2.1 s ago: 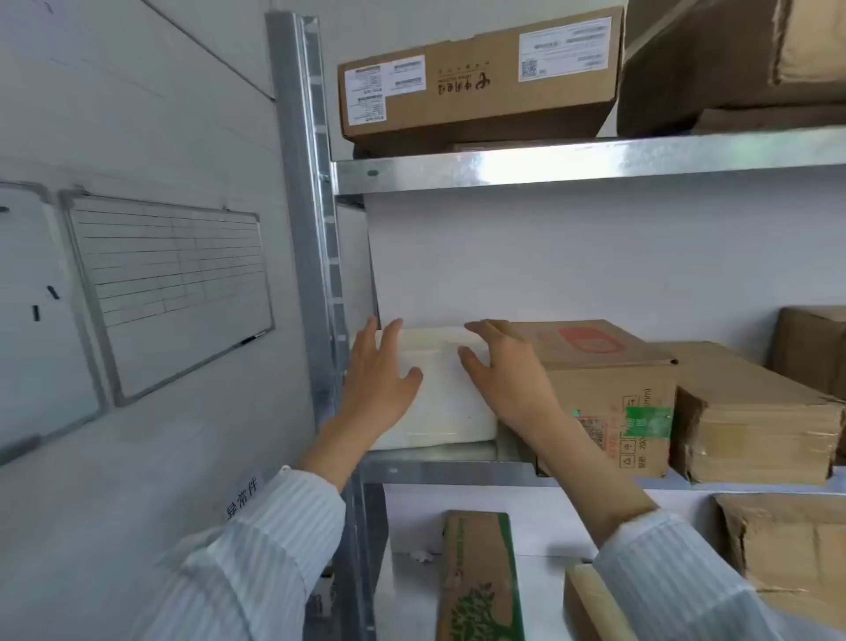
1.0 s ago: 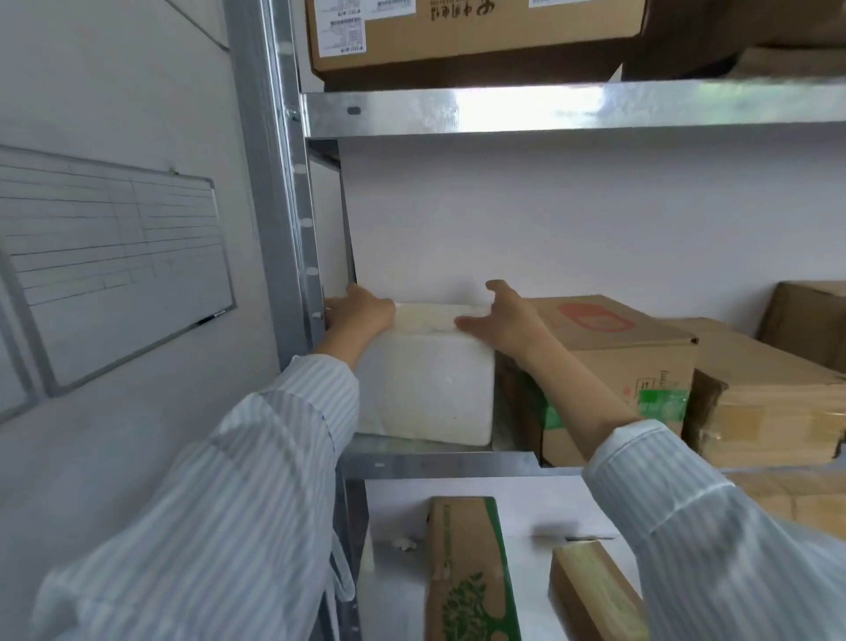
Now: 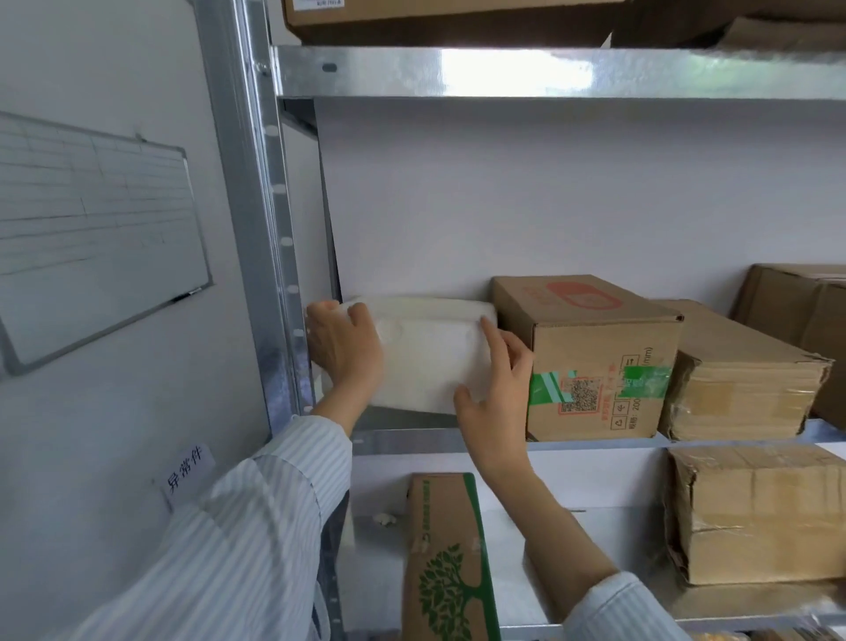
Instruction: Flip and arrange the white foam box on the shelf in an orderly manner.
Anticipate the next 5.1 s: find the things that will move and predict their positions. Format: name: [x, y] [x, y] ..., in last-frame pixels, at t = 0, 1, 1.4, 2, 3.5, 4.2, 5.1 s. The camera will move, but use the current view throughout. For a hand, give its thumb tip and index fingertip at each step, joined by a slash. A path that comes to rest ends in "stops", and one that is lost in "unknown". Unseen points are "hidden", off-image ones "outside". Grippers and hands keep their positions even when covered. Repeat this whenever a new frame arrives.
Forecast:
white foam box: [418, 354] [417, 359] [413, 341] [409, 357] [397, 348] [407, 342] [420, 304]
left hand: [353, 309]/[336, 309] [381, 312]/[357, 309] [368, 289]/[336, 279] [349, 281]/[339, 286] [359, 283]/[357, 289] [376, 273]/[389, 287] [367, 304]/[368, 276]
right hand: [463, 389]/[483, 321] [461, 324]/[497, 326] [442, 343]/[486, 322] [484, 339]/[505, 319] [448, 338]/[453, 341] [422, 292]/[474, 326] [439, 330]/[475, 258]

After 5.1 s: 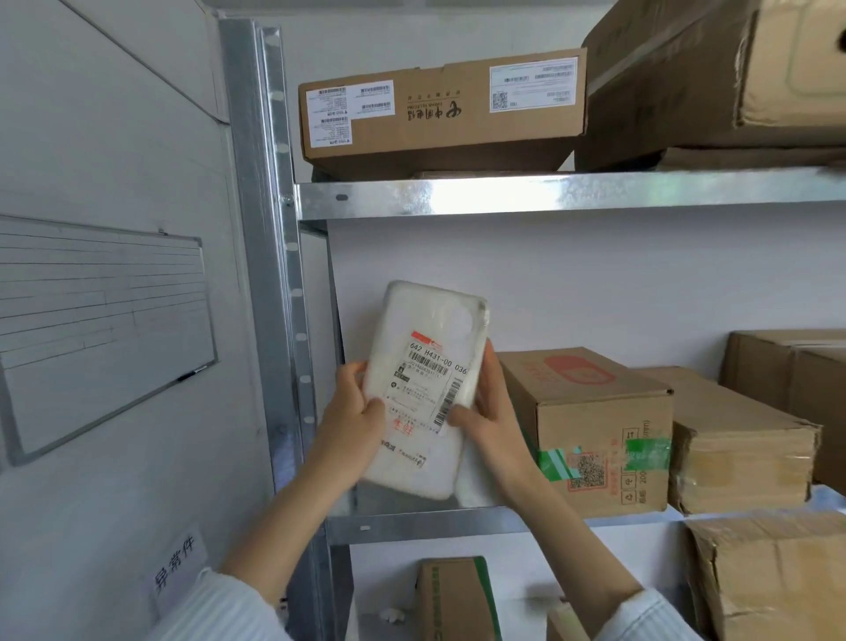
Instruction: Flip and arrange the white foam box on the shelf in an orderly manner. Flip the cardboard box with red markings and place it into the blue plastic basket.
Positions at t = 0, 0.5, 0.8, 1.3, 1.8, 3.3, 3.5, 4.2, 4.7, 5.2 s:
white foam box: [420, 390] [388, 417] [388, 418] [385, 413] [385, 417] [401, 414] stops
cardboard box with red oval logo and green tape: [588, 431] [588, 431] [588, 431] [588, 431] [588, 431] [603, 426] [602, 425] [614, 393] [597, 366] [554, 403]
left hand: [372, 391]/[372, 364] [364, 482]/[356, 411] [369, 486]/[365, 412] [379, 469]/[355, 403] [370, 447]/[343, 391] [549, 379]/[522, 362] [551, 382]/[525, 361] [572, 391]/[548, 334] [553, 422]/[543, 354] [525, 475]/[512, 408]
right hand: [439, 415]/[469, 344] [427, 453]/[436, 379] [427, 450]/[438, 374] [428, 438]/[441, 384] [440, 467]/[448, 403] [663, 379]/[680, 418] [666, 381]/[673, 421] [679, 395]/[656, 372] [663, 444]/[663, 388] [640, 477]/[618, 412]

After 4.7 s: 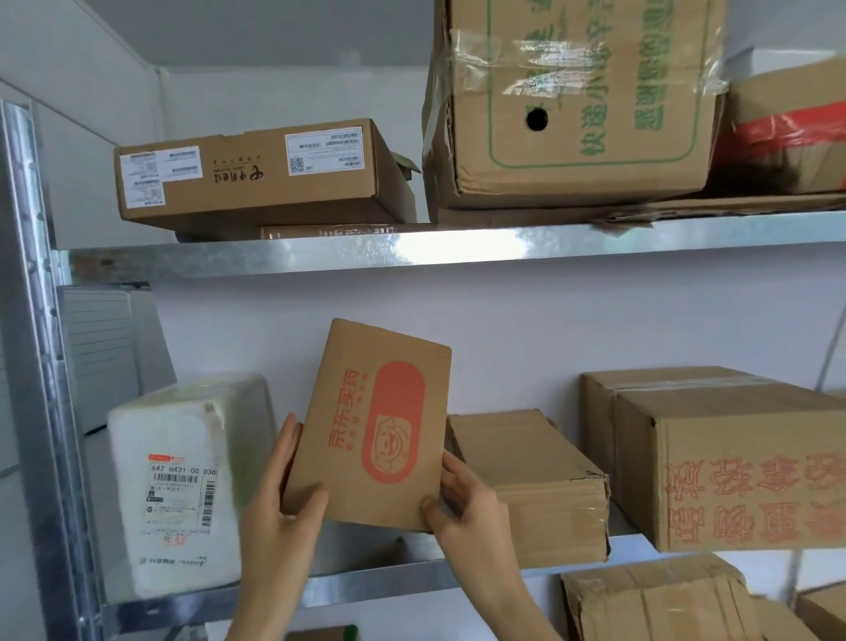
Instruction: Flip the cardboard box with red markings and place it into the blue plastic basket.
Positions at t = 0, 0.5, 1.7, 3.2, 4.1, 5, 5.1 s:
cardboard box with red oval logo and green tape: [375, 426] [357, 463] [367, 466] [357, 470] [361, 490] [362, 509] [361, 522]
left hand: [321, 488]/[296, 419] [320, 543]/[288, 473] [311, 383]/[314, 395] [303, 523]/[302, 474] [321, 434]/[330, 447] [311, 489]/[312, 464] [306, 505]/[305, 476]
right hand: [436, 506]/[423, 449] [424, 541]/[408, 471] [407, 373]/[411, 392] [401, 498]/[412, 455] [384, 409]/[403, 421] [405, 481]/[423, 445] [407, 496]/[425, 455]

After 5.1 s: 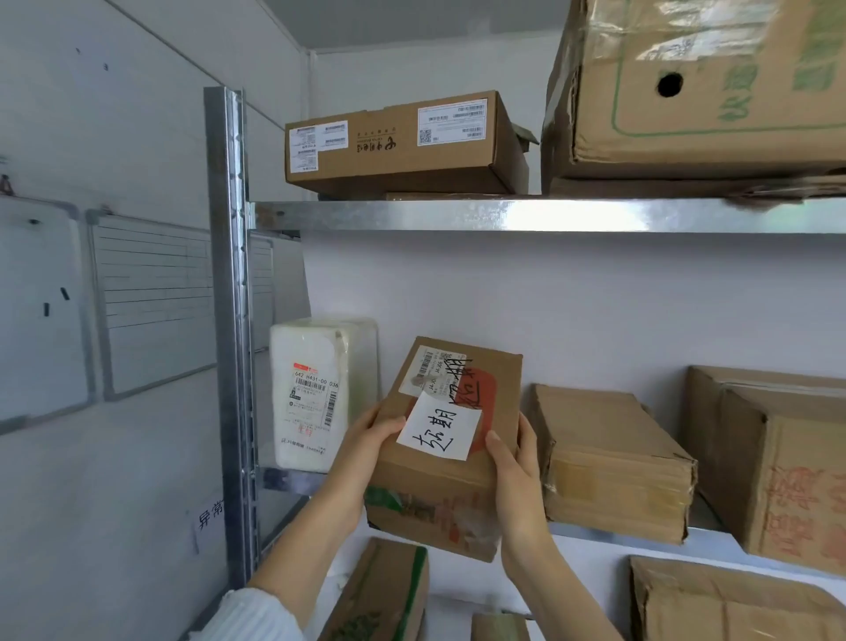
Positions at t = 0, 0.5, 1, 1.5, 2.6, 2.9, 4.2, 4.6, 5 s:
cardboard box with red oval logo and green tape: [447, 444] [411, 456] [209, 481] [15, 554] hidden hidden hidden hidden hidden
left hand: [406, 417]/[407, 397] [354, 442]/[361, 422] [140, 455]/[170, 431] outside/[15, 472] unknown
right hand: [489, 428]/[509, 401] [452, 443]/[477, 403] [271, 456]/[317, 400] [100, 521]/[170, 443] outside unknown

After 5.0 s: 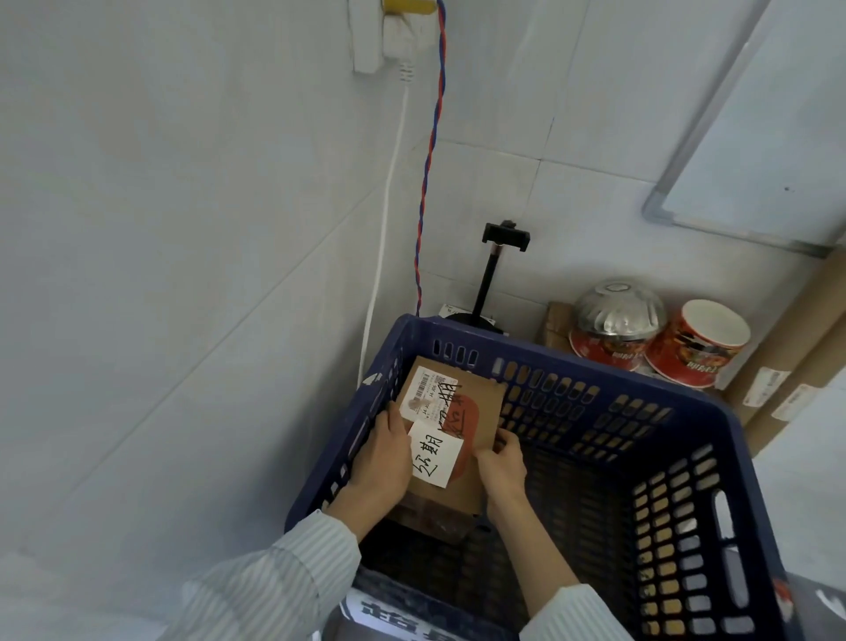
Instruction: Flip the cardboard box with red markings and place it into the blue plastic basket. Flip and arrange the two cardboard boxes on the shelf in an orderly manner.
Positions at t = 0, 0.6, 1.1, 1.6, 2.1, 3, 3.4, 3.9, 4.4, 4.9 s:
cardboard box with red oval logo and green tape: [443, 444] [435, 463] [435, 463] hidden hidden hidden hidden hidden hidden hidden
left hand: [405, 432]/[392, 392] [449, 420]/[465, 388] outside unknown
right hand: [478, 442]/[494, 429] [547, 443]/[548, 425] outside unknown

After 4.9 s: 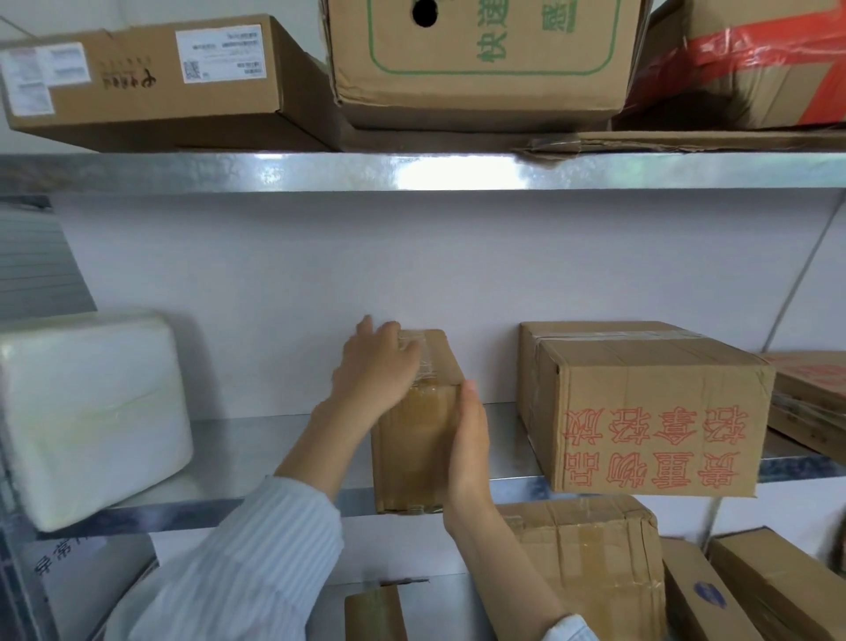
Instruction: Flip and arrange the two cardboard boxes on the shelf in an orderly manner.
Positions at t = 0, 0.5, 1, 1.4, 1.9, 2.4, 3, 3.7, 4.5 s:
small plain cardboard box with shipping label: [415, 423] [410, 424] [367, 405] [359, 398] [379, 386] [384, 382] [381, 386] stops
left hand: [417, 329]/[402, 323] [462, 374]/[419, 354] [355, 367]/[343, 362] [312, 375]/[327, 393] [325, 421]/[340, 387] [329, 420]/[341, 382] [332, 418]/[312, 376] [518, 419]/[523, 377] [584, 341]/[568, 364]
right hand: [462, 378]/[448, 386] [455, 451]/[455, 463] [437, 433]/[415, 429] [421, 425]/[416, 398] [436, 442]/[434, 395] [434, 445]/[421, 408] [430, 437]/[442, 400] [624, 474]/[602, 445] [756, 344]/[717, 368]

